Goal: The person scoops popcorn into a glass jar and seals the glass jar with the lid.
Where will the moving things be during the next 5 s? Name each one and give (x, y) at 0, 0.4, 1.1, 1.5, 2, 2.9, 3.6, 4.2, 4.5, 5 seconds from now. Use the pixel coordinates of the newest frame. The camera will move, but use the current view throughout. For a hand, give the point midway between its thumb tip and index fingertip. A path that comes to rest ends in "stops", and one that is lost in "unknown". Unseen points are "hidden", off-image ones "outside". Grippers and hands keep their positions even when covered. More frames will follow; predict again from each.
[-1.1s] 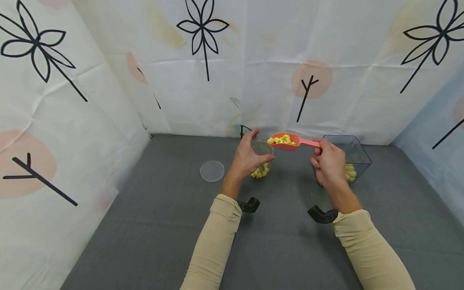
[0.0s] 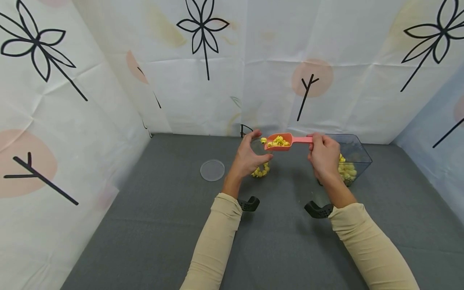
pink plastic scoop: (287, 142) (287, 141) (285, 140) (286, 140) (291, 135) (325, 125) (364, 127) (362, 139) (361, 142) (359, 146)
left hand: (265, 143) (265, 143) (265, 143) (266, 144) (265, 144) (288, 134) (329, 139) (341, 142) stops
right hand: (310, 135) (311, 133) (309, 128) (310, 131) (317, 130) (355, 118) (401, 112) (388, 120) (382, 122) (374, 127)

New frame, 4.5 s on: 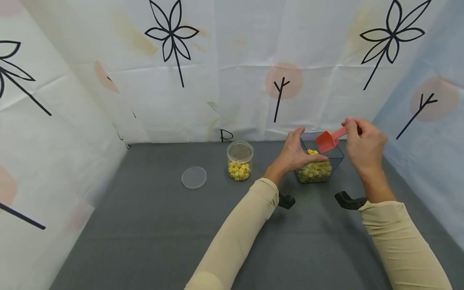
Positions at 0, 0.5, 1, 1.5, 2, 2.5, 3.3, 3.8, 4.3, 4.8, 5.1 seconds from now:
pink plastic scoop: (331, 139) (329, 144) (327, 148) (321, 149) stops
right hand: (347, 120) (341, 125) (333, 132) (326, 134) (326, 135) (328, 133) (330, 134) (327, 136) (328, 134) (330, 133) (333, 133)

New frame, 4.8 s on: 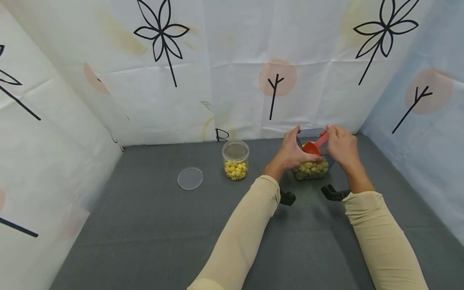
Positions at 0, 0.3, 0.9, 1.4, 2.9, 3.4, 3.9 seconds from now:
right hand: (325, 130) (329, 129) (327, 129) (326, 132) (333, 136) (339, 136) (340, 140)

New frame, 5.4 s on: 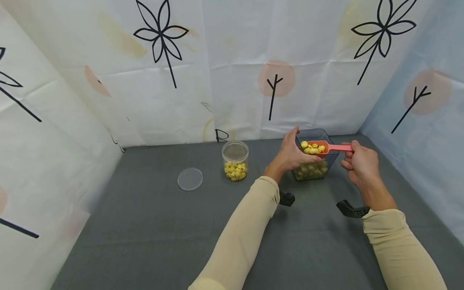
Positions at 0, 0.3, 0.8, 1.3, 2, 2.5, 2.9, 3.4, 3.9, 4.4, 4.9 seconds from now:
pink plastic scoop: (324, 147) (326, 146) (329, 144) (334, 143) (333, 140) (331, 136) (324, 132) (307, 129) (290, 130) (274, 133) (260, 140)
left hand: (310, 141) (310, 140) (310, 140) (310, 141) (308, 139) (300, 134) (285, 130) (262, 130) (242, 133) (237, 141) (236, 146)
right hand: (350, 141) (354, 142) (359, 142) (363, 141) (362, 140) (360, 136) (352, 131) (334, 126) (315, 123) (297, 127) (282, 131)

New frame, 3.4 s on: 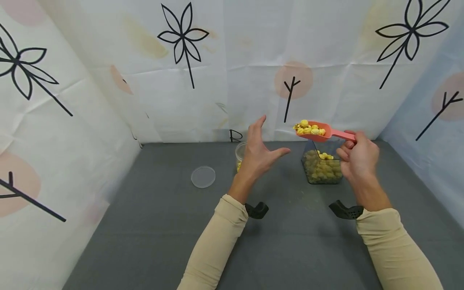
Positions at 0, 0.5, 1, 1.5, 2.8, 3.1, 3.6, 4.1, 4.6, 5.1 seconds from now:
pink plastic scoop: (323, 132) (306, 132) (289, 136) (274, 142) (268, 142) (267, 142) (271, 141) (288, 135) (307, 130) (329, 130)
left hand: (277, 131) (256, 134) (251, 142) (250, 146) (250, 147) (250, 147) (250, 147) (252, 145) (266, 134) (299, 135)
right hand: (352, 130) (332, 127) (314, 130) (298, 134) (288, 129) (288, 130) (296, 128) (312, 125) (331, 120) (359, 115)

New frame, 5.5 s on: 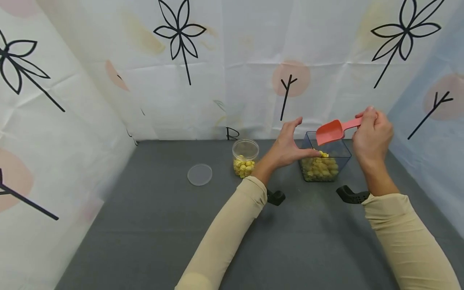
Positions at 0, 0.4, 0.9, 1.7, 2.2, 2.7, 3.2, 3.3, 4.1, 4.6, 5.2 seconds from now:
pink plastic scoop: (339, 130) (337, 138) (330, 142) (323, 149) (323, 149) (324, 149) (322, 150) (322, 150) (327, 148) (330, 148) (333, 150)
left hand: (313, 135) (322, 141) (321, 143) stops
right hand: (364, 112) (358, 118) (349, 125) (332, 133) (331, 134) (331, 135) (329, 136) (329, 136) (338, 134) (344, 136) (350, 138)

